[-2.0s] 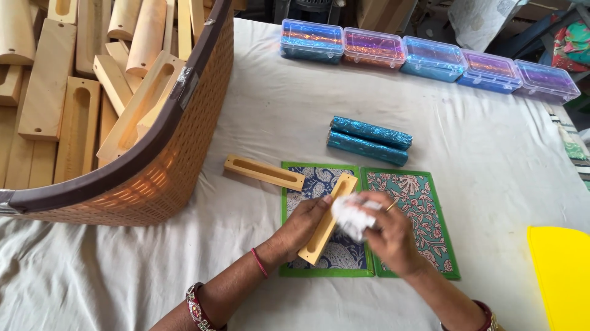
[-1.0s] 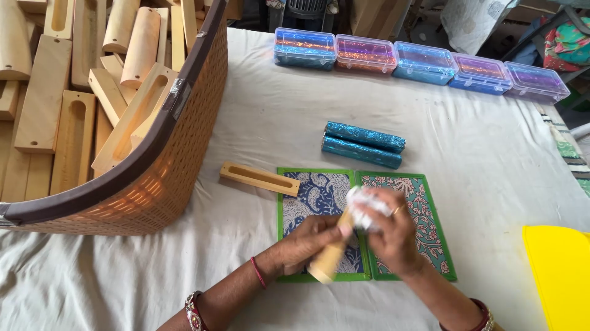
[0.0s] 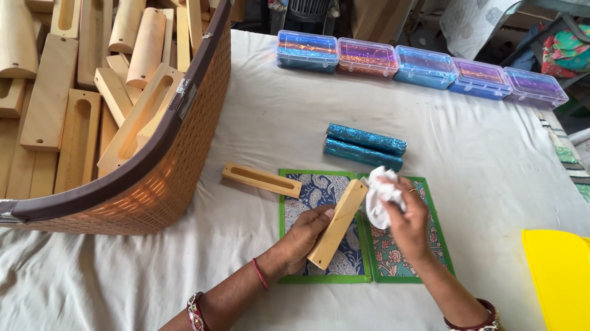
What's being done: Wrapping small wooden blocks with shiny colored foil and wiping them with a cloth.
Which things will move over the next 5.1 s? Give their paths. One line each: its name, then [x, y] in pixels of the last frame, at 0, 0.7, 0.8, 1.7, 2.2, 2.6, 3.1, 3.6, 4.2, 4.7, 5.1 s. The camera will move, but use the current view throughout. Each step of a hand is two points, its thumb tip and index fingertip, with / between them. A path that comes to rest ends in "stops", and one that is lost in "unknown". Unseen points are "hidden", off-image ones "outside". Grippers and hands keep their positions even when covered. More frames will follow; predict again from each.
grooved wooden block: [337, 224] [331, 228] [333, 228] [328, 233] [347, 217] [334, 222] [335, 222] [334, 223] [334, 215] [315, 202] [322, 209]
white cloth: [383, 195] [366, 200] [365, 199] [353, 220] [377, 219] [365, 210] [356, 216] [353, 223] [332, 250] [325, 246] [327, 251]
left hand: [332, 210]/[344, 214] [333, 208]/[341, 226] [333, 207]/[342, 226] [331, 205]/[341, 225] [345, 223]/[345, 228] [330, 207]/[339, 226] [331, 211]/[333, 229] [331, 212]/[331, 235] [328, 206]/[333, 227] [312, 189]/[320, 205] [312, 194]/[326, 206]
right hand: [379, 204]/[373, 182] [357, 216]/[359, 185] [357, 217]/[360, 187] [353, 231]/[339, 223] [369, 207]/[364, 194] [361, 221]/[354, 206] [354, 230]/[348, 226] [344, 244]/[347, 247] [334, 263]/[330, 265] [316, 278]/[306, 271] [337, 260]/[320, 257]

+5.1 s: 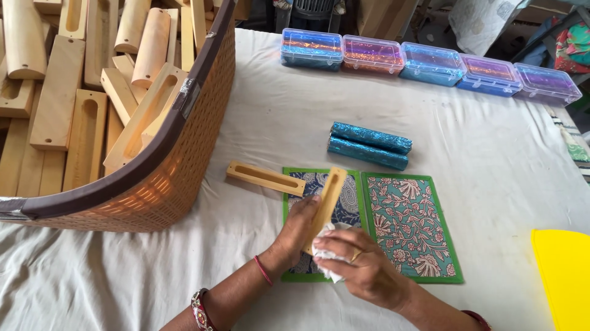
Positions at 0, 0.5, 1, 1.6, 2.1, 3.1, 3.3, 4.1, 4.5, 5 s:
grooved wooden block: [325, 210] [345, 236] [335, 224] [319, 211] [335, 200] [349, 214] [352, 220] [319, 233] [333, 229] [334, 231]
grooved wooden block: [266, 179] [266, 179] [266, 179] [266, 179] [266, 179] [266, 179] [266, 179] [263, 182] [355, 192] [354, 213]
white cloth: [330, 250] [377, 210] [373, 201] [341, 235] [340, 232] [411, 202] [477, 185] [481, 202] stops
left hand: [315, 194]/[329, 206] [342, 217]/[342, 244] [336, 211]/[342, 231] [312, 197]/[329, 214] [325, 193]/[342, 211] [349, 226]/[344, 216] [346, 236]/[347, 204] [291, 246]/[292, 227] [297, 242]/[297, 223] [300, 241]/[298, 221]
right hand: [340, 260]/[322, 256] [380, 203]/[373, 185] [368, 211]/[372, 188] [323, 278]/[315, 270] [340, 250]/[320, 246] [415, 193]/[409, 177] [472, 184]/[480, 164] [267, 194]/[269, 170] [361, 207]/[355, 181] [367, 231]/[358, 207]

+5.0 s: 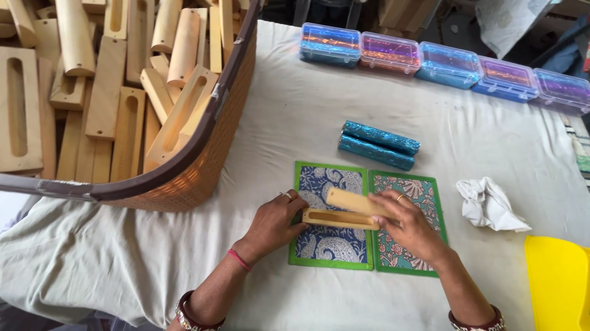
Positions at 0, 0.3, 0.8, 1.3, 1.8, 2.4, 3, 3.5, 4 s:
grooved wooden block: [339, 220] [336, 224] [335, 223] [351, 213] [365, 195] [357, 193] [356, 192] [347, 198] [348, 199]
grooved wooden block: [360, 203] [338, 215] [338, 216] [352, 205] [366, 188] [358, 186] [357, 184] [348, 190] [350, 191]
left hand: [305, 227]/[305, 208] [304, 227]/[304, 206] [303, 227]/[304, 206] [303, 228]/[303, 198] [304, 225]/[304, 197] [303, 225]/[304, 198] [303, 222]/[305, 197] [304, 221]/[306, 196] [300, 218]/[301, 194]
right hand: [371, 222]/[365, 198] [351, 233]/[346, 207] [345, 233]/[338, 206] [359, 222]/[354, 198] [373, 204]/[371, 176] [372, 205]/[372, 165] [380, 204]/[379, 173] [371, 208]/[370, 178] [403, 189]/[406, 165]

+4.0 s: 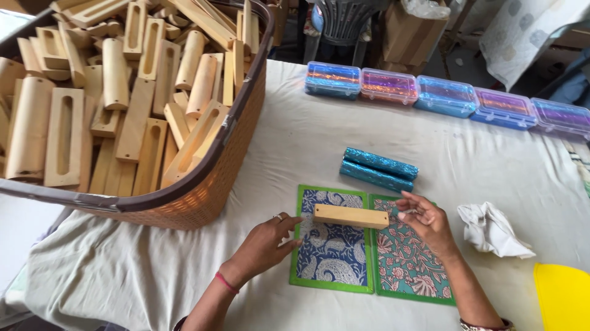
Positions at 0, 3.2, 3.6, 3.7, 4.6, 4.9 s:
blue and silver foil sheet: hidden hidden outside outside [410, 241] [376, 254]

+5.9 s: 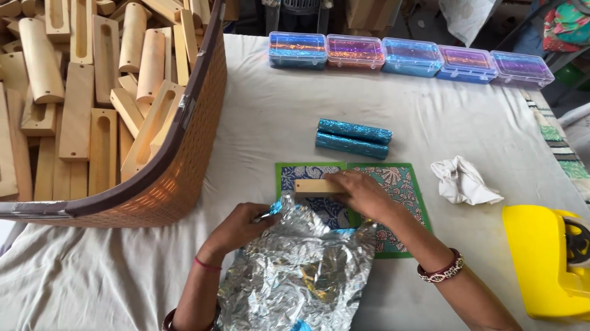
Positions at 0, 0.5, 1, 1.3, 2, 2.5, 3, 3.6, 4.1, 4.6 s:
grooved wooden block: [323, 193] [401, 182] [329, 197] [322, 196] [323, 195] [323, 197] hidden hidden hidden hidden
grooved wooden block: [323, 186] [405, 174] [330, 190] [324, 189] [324, 187] [323, 189] hidden hidden hidden hidden
blue and silver foil sheet: [297, 268] [330, 241] [324, 232] [326, 241] [326, 242] [325, 246] stops
left hand: [279, 220]/[277, 223] [300, 182]/[294, 193] [286, 185]/[280, 196] [282, 186]/[274, 193] [275, 178]/[268, 157] [287, 178]/[285, 173] [276, 196]/[277, 197] [294, 206]/[297, 203] [299, 208]/[298, 205] [310, 204]/[322, 183]
right hand: [332, 199]/[326, 176] [403, 199]/[412, 165] [334, 207]/[333, 184] [327, 203]/[325, 180] [326, 205]/[322, 176] [338, 191]/[338, 162] [359, 203]/[351, 197] [368, 209]/[364, 206] [345, 196]/[345, 181] [351, 204]/[351, 194]

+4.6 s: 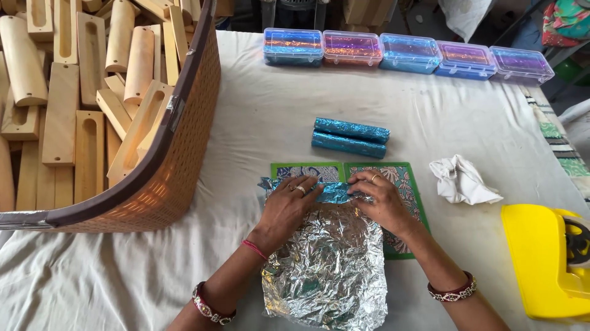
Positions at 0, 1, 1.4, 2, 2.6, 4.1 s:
blue and silver foil sheet: [324, 250] [324, 250] [332, 251] [324, 242] [324, 240] [332, 226]
left hand: [309, 204]/[321, 183] [302, 221]/[321, 194] [307, 211]/[307, 193] [234, 188]/[235, 180] [308, 202]/[310, 177] [315, 192]/[319, 174]
right hand: [351, 203]/[351, 194] [340, 204]/[338, 186] [340, 211]/[337, 184] [343, 209]/[345, 181] [346, 206]/[347, 181] [352, 198]/[353, 178]

